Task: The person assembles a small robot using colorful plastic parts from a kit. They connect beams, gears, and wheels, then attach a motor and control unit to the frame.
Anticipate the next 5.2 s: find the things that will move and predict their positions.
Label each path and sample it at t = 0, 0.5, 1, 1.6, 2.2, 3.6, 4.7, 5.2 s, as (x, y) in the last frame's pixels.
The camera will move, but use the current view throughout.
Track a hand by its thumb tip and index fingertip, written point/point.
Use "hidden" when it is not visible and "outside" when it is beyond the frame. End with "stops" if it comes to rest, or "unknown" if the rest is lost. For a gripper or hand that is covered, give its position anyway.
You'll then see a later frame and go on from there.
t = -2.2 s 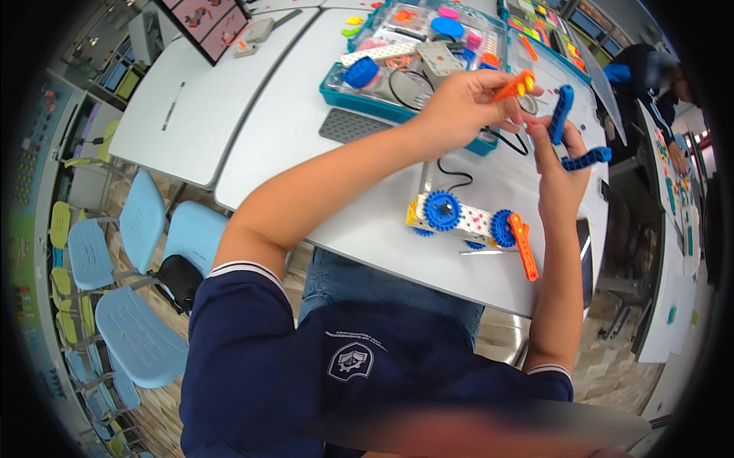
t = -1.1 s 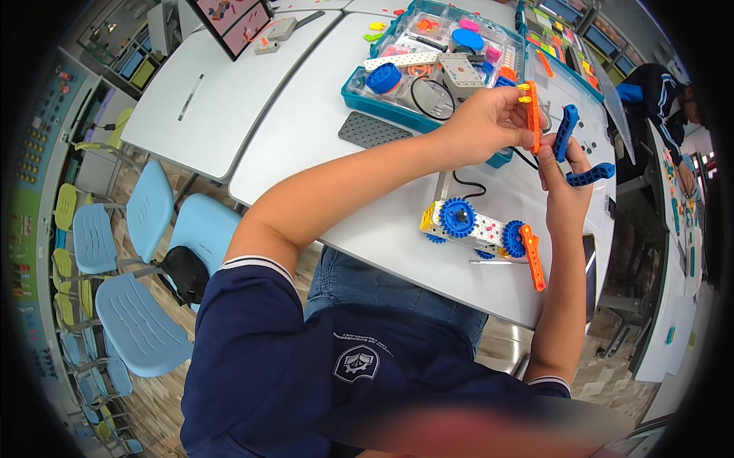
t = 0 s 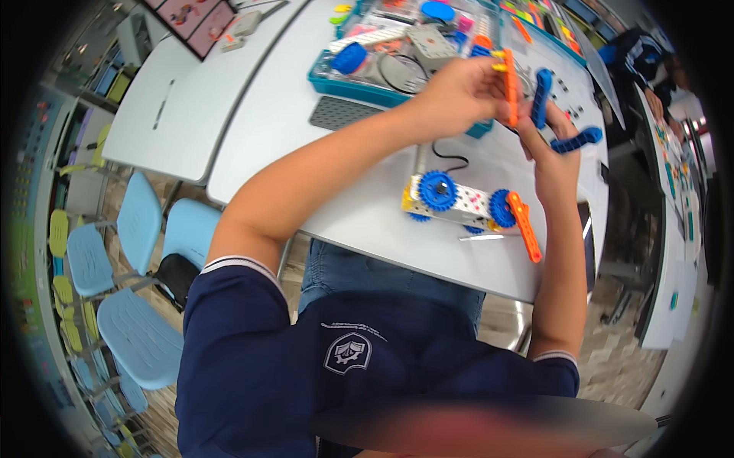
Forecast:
orange beam with yellow pins: (510, 87) (509, 87) (509, 88) (507, 88) (513, 92) (520, 87) (465, 195) (455, 177)
blue two-pronged claw with grey hub: (549, 128) (546, 129) (544, 129) (547, 131) (556, 141) (556, 130) (488, 283) (479, 257)
robot chassis with blue gears: (464, 204) (464, 204) (464, 204) (464, 204) (464, 204) (464, 204) (457, 197) (471, 187)
left hand: (514, 115)/(518, 96) (509, 112)/(517, 93) (508, 113)/(516, 92) (497, 107)/(507, 86) (505, 111)/(514, 95) (523, 122)/(525, 103) (423, 210)/(472, 149) (440, 194)/(467, 146)
right hand: (512, 115)/(514, 112) (508, 116)/(511, 114) (505, 116)/(509, 116) (506, 115)/(509, 114) (511, 116)/(518, 113) (523, 122)/(520, 107) (468, 243)/(487, 215) (455, 235)/(462, 194)

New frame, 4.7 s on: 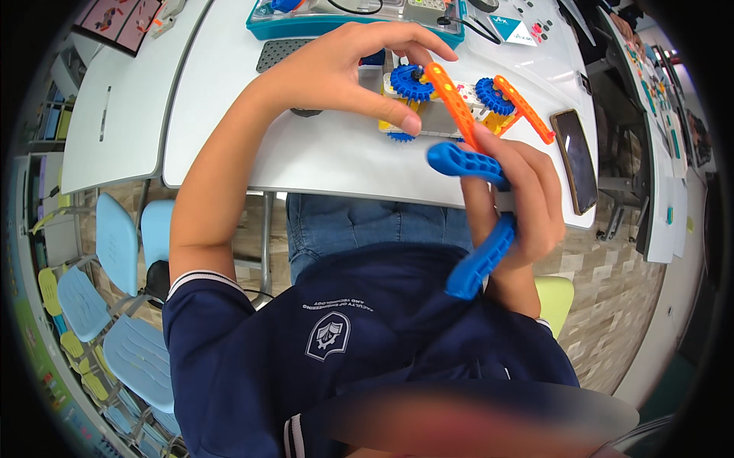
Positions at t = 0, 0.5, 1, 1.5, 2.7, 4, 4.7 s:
orange beam with yellow pins: (452, 103) (434, 86) stops
blue two-pronged claw with grey hub: (500, 200) (483, 172) (494, 165) (501, 164) (514, 149) stops
robot chassis with blue gears: (442, 109) (459, 95) (456, 96) (455, 94) (422, 103) stops
left hand: (404, 133)/(445, 59) (420, 112)/(440, 56) (417, 120)/(436, 60) (415, 109)/(432, 64) (413, 96)/(424, 68) (414, 78)/(414, 56) (415, 83)/(404, 65)
right hand: (465, 159)/(485, 120) (448, 153)/(449, 101) (456, 153)/(444, 100) (468, 157)/(451, 103) (482, 151)/(460, 99) (476, 151)/(459, 103) (470, 151)/(466, 112)

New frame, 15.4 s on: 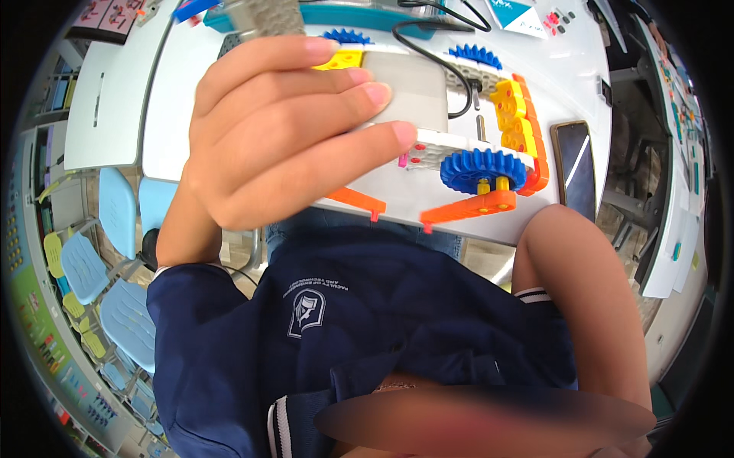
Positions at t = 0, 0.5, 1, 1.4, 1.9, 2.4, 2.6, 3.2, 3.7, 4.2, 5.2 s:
orange beam with yellow pins: (356, 200) (346, 19) (346, 51) (347, 57) (352, 57) hidden hidden hidden (347, 120) stops
blue two-pronged claw with grey hub: hidden hidden outside outside hidden hidden hidden (637, 63) (611, 44) (607, 42) (578, 38)
robot chassis with blue gears: (419, 105) outside outside outside outside (429, 43) (427, 53) (409, 82) (397, 80) stops
left hand: (363, 138)/(391, 131) outside (350, 10)/(366, 3) (356, 13)/(364, 4) (363, 8)/outside (408, 84)/(437, 84) (408, 88)/(441, 93) (361, 101)/(411, 96) (309, 113)/(331, 94) outside outside

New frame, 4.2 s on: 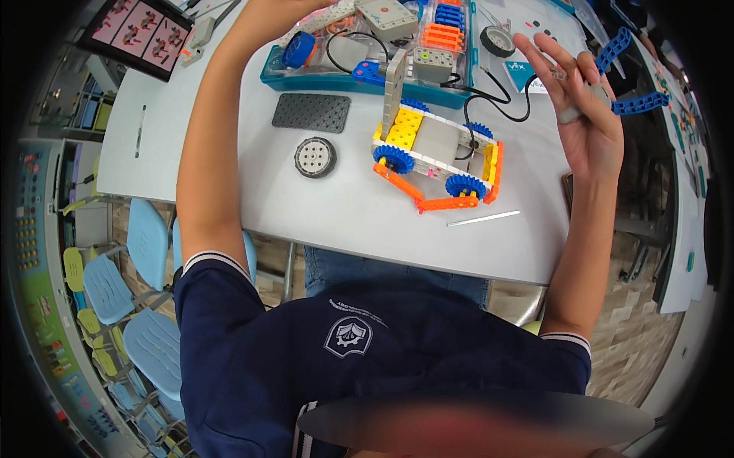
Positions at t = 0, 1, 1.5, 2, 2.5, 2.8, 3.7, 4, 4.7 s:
blue two-pronged claw with grey hub: (603, 94) (580, 93) (578, 93) (580, 94) (577, 94) stops
grey VEX control unit: (387, 17) hidden hidden hidden (371, 15) (373, 15) (380, 9) hidden hidden
left hand: outside outside outside (360, 9)/outside (373, 37)/outside (370, 36)/outside (368, 27)/outside outside outside
right hand: (576, 68)/(587, 79) (542, 77)/(563, 85) (536, 75)/(557, 83) (535, 76)/(562, 89) (532, 76)/(561, 90) (530, 76)/(560, 89) (528, 77)/(554, 88) stops

